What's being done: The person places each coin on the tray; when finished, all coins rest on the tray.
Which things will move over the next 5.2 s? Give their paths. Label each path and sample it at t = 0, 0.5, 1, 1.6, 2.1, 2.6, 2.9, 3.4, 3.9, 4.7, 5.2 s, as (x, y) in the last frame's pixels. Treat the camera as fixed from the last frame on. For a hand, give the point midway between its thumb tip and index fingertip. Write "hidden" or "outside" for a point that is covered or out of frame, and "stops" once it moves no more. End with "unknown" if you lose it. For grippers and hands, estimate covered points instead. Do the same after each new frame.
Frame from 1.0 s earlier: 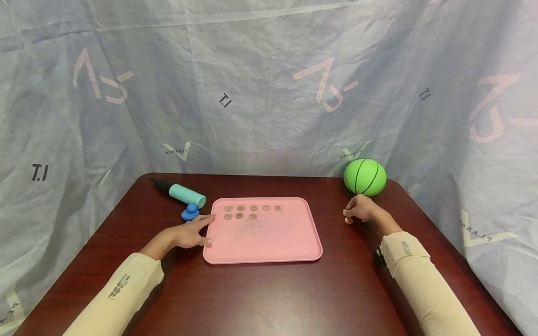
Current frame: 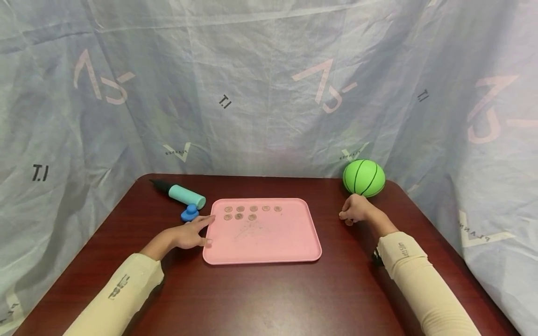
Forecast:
small round coin: (341, 216) (308, 214) (276, 218) (276, 222) (267, 217) stops
small round coin: (348, 222) (348, 222) (348, 222) (348, 222) (348, 222) (348, 222) (348, 222) (348, 222) (347, 221) (341, 221) (323, 212)
right hand: (345, 218) (312, 214) (280, 219) (281, 224) (273, 217) (336, 216) (350, 221) (351, 224) (350, 223) (344, 223) (326, 214)

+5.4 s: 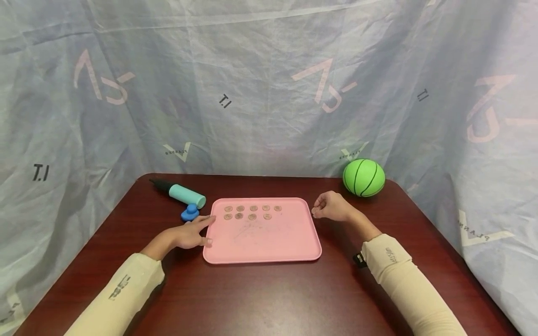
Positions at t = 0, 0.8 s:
small round coin: (315, 211) (287, 219)
right hand: (318, 213) (289, 219)

